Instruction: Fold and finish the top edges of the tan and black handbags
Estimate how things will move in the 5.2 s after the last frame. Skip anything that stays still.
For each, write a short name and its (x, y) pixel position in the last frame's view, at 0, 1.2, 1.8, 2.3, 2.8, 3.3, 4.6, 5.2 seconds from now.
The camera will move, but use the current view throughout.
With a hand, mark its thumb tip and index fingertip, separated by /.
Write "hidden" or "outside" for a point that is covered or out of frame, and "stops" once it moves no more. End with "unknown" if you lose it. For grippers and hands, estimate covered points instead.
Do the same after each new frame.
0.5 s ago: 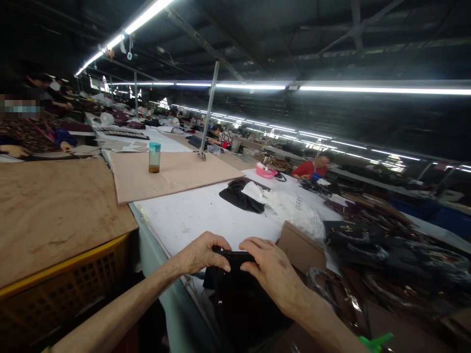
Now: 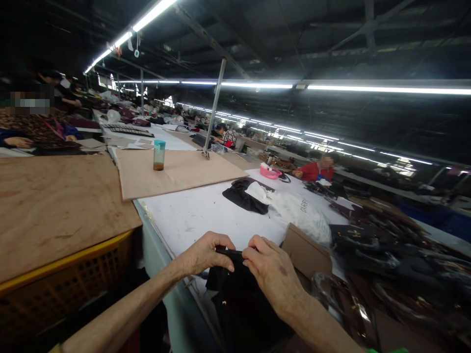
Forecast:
black handbag: (243, 304) (254, 301) (262, 306) (261, 307) (260, 314) (252, 305) (250, 307) (251, 311)
left hand: (237, 272)/(235, 261) (239, 254)/(241, 258) (241, 256)/(246, 263) (249, 261)/(249, 264) (264, 267)/(262, 266) (250, 252)/(243, 260) (256, 250)/(264, 254) (259, 259)/(262, 261)
right hand: (249, 260)/(249, 268) (268, 263)/(268, 253) (273, 272)/(279, 275) (275, 265)/(279, 275) (275, 263)/(280, 278) (272, 275)/(272, 257) (283, 274)/(285, 269) (280, 262)/(276, 268)

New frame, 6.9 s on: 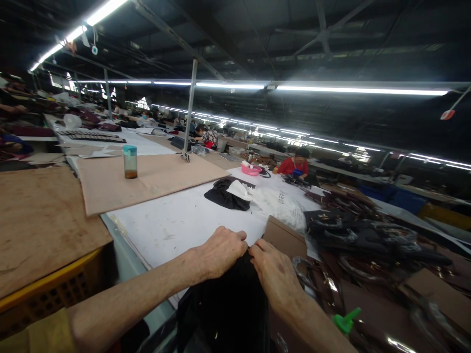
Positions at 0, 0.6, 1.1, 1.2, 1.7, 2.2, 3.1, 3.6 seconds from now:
left hand: (230, 259)/(238, 257) (237, 255)/(242, 261) (240, 255)/(241, 264) (240, 252)/(243, 260) (237, 251)/(241, 255) (243, 254)/(243, 258) (242, 248)/(242, 253) (240, 254)/(237, 256)
right hand: (257, 257)/(251, 261) (257, 258)/(252, 267) (260, 263)/(258, 273) (261, 260)/(258, 269) (260, 257)/(258, 263) (259, 254)/(258, 264) (253, 258)/(251, 259) (251, 252)/(258, 267)

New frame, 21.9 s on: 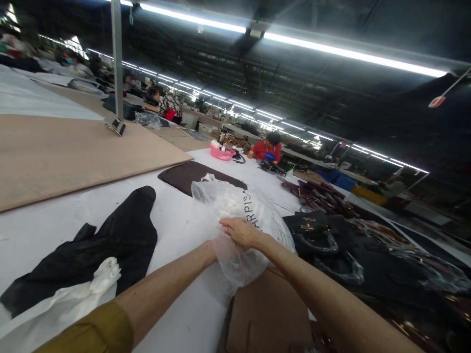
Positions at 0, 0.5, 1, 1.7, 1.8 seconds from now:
filled white plastic bag with lettering: (249, 227) (255, 225) (283, 216) (268, 210) (266, 209)
right hand: (226, 228)/(220, 224) (232, 232)/(233, 225) (267, 220)/(269, 213) (235, 218)/(235, 212) (233, 221)/(230, 216)

